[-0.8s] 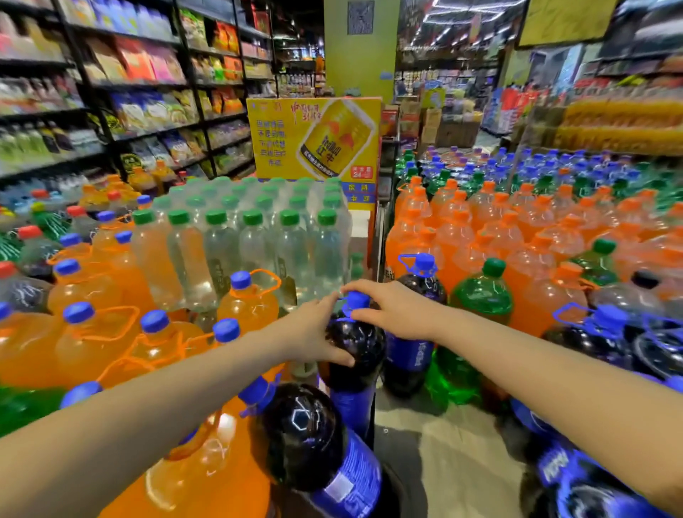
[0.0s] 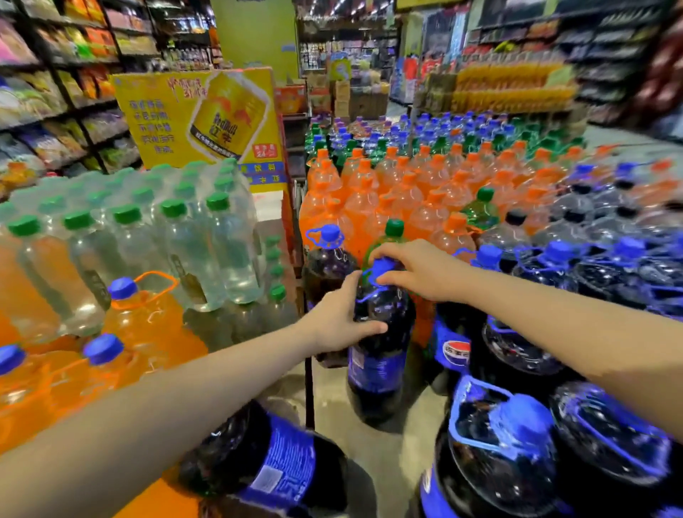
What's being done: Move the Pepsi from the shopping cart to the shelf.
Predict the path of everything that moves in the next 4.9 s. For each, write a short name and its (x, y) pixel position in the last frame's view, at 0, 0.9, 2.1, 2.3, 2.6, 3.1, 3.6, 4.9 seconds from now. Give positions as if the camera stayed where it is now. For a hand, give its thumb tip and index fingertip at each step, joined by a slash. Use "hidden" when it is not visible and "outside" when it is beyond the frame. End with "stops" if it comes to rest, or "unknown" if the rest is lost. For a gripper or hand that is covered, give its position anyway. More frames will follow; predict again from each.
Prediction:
large Pepsi bottle with blue cap: (380, 342) (406, 332) (404, 366) stops
large Pepsi bottle with blue cap: (261, 461) (261, 461) (261, 461) (261, 461) (259, 458) (297, 438) (313, 436) (424, 359)
left hand: (386, 325)/(360, 269) (420, 333)/(387, 263) (171, 359)/(177, 314) (66, 421)/(97, 344) (51, 441)/(87, 384) (198, 427)/(192, 335) (314, 474)/(261, 354) (462, 404)/(417, 317)
right hand: (376, 277)/(368, 260) (406, 275)/(400, 256) (237, 368)/(207, 298) (136, 430)/(91, 362) (144, 434)/(125, 405) (256, 392)/(234, 345) (292, 394)/(276, 361) (450, 339)/(437, 301)

